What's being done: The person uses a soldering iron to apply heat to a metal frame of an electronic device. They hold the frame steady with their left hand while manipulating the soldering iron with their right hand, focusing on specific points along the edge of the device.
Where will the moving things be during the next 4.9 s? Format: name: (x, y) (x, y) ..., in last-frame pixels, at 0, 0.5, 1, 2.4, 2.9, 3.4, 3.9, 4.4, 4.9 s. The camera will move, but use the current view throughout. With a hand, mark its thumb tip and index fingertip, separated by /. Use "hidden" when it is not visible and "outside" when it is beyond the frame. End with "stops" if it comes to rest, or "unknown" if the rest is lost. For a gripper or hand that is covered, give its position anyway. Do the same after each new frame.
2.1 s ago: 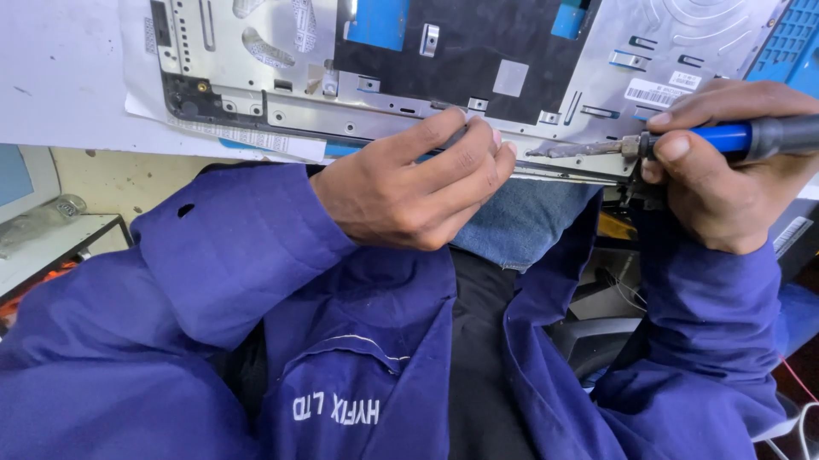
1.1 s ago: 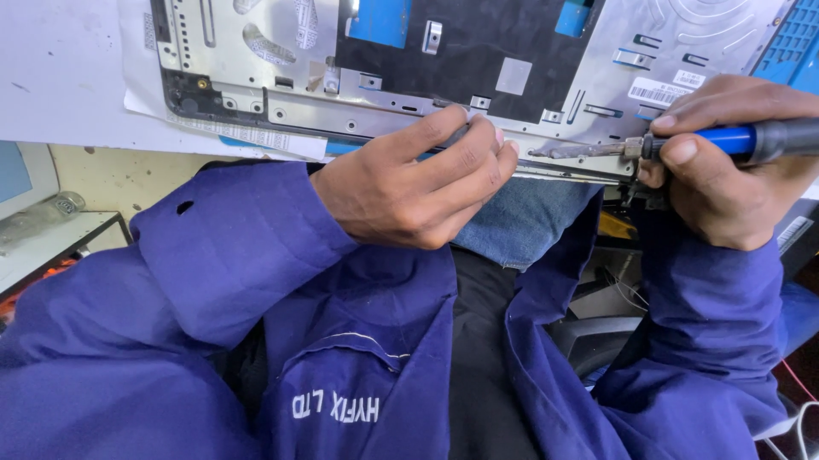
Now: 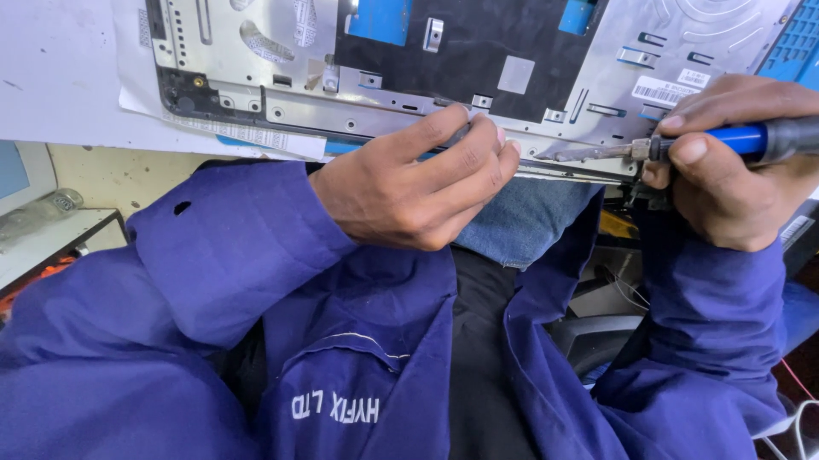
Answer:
blue and gray soldering iron: (741, 141) (739, 142) (738, 141) (733, 135) (730, 140) (733, 141) (767, 132) (778, 131) (758, 131)
left hand: (503, 164)/(509, 148) (506, 165)/(509, 149) (506, 165)/(509, 148) (494, 172)/(520, 148) (495, 172)/(518, 151) (499, 172)/(519, 152) (509, 167)/(536, 150) (512, 165)/(560, 151) (501, 179)/(516, 147)
right hand: (672, 134)/(671, 128) (668, 136)/(673, 125) (669, 131)/(675, 126) (665, 129)/(671, 115) (666, 131)/(670, 118) (664, 134)/(665, 120) (699, 129)/(699, 123) (708, 130)/(705, 123) (694, 127)/(696, 118)

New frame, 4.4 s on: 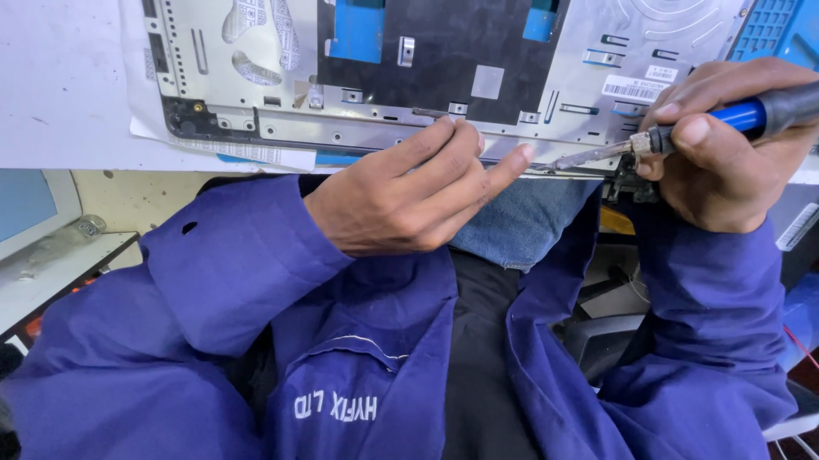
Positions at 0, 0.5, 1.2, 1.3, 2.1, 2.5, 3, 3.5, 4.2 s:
blue and gray soldering iron: (740, 118) (723, 119) (772, 113) (768, 110) (749, 112) (737, 121) (786, 100) (770, 100) (739, 95)
left hand: (485, 165)/(526, 149) (472, 178)/(486, 148) (477, 155)/(507, 143) (480, 169)/(494, 148) (469, 167)/(475, 152) (474, 179)/(484, 149) (492, 189)/(492, 167) (471, 192)/(480, 183) outside
right hand: (673, 121)/(673, 115) (661, 119)/(665, 111) (715, 121)/(706, 119) (710, 117)/(702, 118) (681, 120)/(683, 115) (671, 128)/(667, 119) (673, 128)/(665, 121) (665, 124)/(666, 116) (666, 109)/(662, 102)

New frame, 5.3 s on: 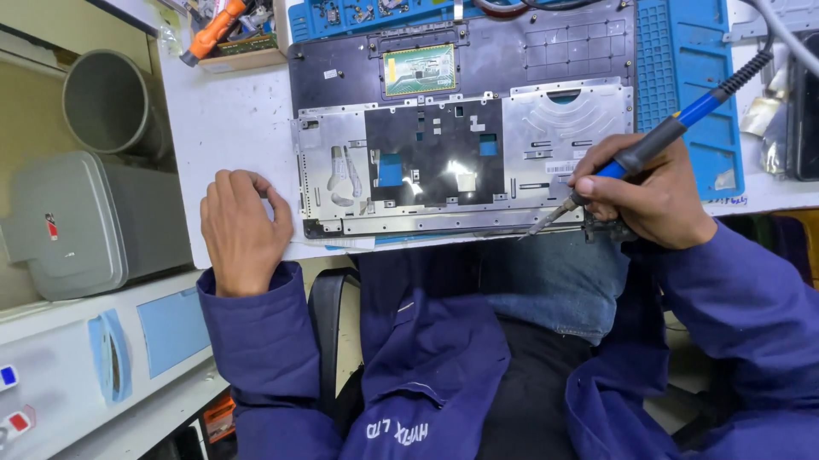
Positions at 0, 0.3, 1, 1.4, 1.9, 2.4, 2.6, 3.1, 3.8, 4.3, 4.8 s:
blue and gray soldering iron: (633, 156) (621, 163) (630, 167) (627, 170) (620, 176) (612, 170) (609, 175) (602, 178) (605, 178) (611, 176) (602, 176)
left hand: (265, 193)/(261, 195) (259, 195)/(256, 195) (482, 222)/(481, 226) (489, 207)/(484, 217) (460, 237)/(469, 215) (448, 238)/(461, 216) stops
right hand: (575, 181)/(578, 179) (569, 184)/(571, 181) (578, 189)/(578, 181) (578, 192)/(578, 185) (574, 192)/(574, 183) (571, 187)/(576, 175) (569, 189)/(569, 178) (565, 193)/(564, 179) (565, 192)/(568, 179) (572, 191)/(575, 176) (563, 194)/(564, 177)

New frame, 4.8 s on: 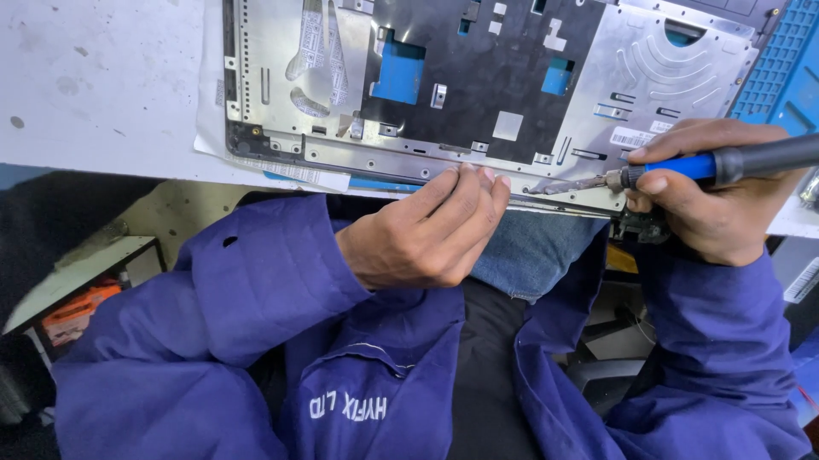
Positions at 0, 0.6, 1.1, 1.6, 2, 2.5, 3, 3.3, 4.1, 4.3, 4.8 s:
blue and gray soldering iron: (697, 167) (713, 168) (708, 183) (705, 189) (702, 198) (701, 202) (702, 201) (709, 195) (706, 199) stops
left hand: (494, 210)/(504, 181) (491, 207)/(502, 182) (480, 212)/(491, 180) (486, 210)/(491, 179) (483, 212)/(491, 180) (482, 215)/(490, 180) (484, 209)/(490, 179) (485, 206)/(488, 178) (474, 209)/(485, 178) (470, 216)/(481, 178) (471, 218)/(482, 177)
right hand: (634, 175)/(637, 149) (653, 179)/(659, 149) (643, 198)/(662, 167) (645, 201)/(652, 170) (639, 210)/(646, 186) (637, 210)/(643, 188) (640, 206)/(647, 187) (646, 205)/(650, 179) (635, 209)/(678, 178) (642, 200)/(671, 179) (634, 201)/(668, 187)

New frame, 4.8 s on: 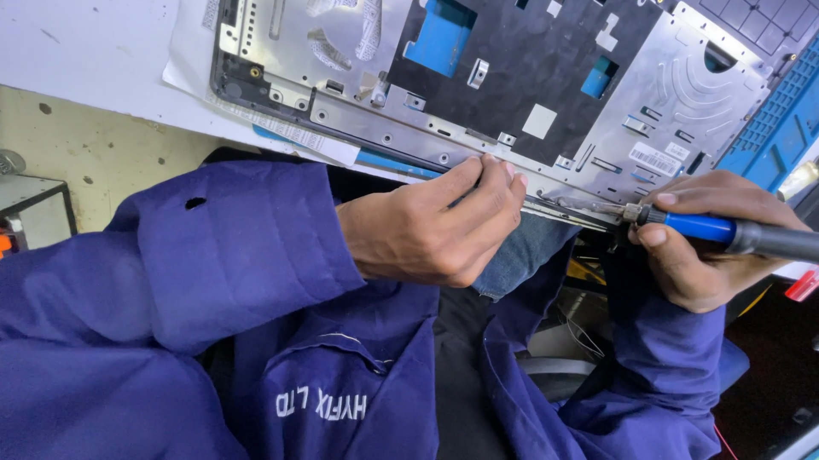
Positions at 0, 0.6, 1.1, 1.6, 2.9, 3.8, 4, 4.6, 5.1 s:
blue and gray soldering iron: (713, 229) (712, 229) (712, 230) (717, 230) (714, 229) (718, 224) (740, 219) (720, 202) (719, 206)
right hand: (639, 217)/(673, 208) (644, 221)/(678, 208) (644, 229)/(684, 207) (648, 225)/(686, 207) (645, 224)/(688, 203) (653, 214)/(692, 203) (683, 229)/(695, 197) (661, 204)/(676, 182) (659, 206)/(675, 188)

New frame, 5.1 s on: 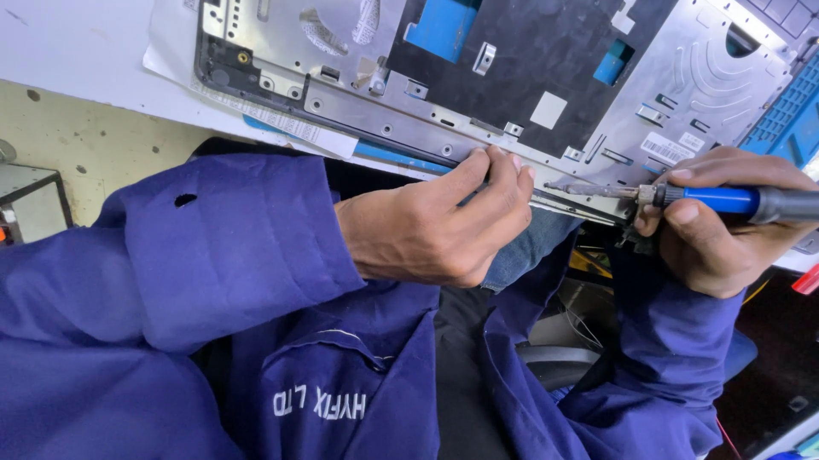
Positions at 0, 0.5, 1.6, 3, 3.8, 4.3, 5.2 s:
blue and gray soldering iron: (732, 201) (755, 200) (742, 189) (741, 196) stops
right hand: (668, 200)/(686, 181) (705, 222)/(707, 179) (686, 191)/(705, 170) (682, 194)/(719, 176) (687, 202)/(716, 177) (673, 197)/(706, 179) (678, 192)/(708, 179)

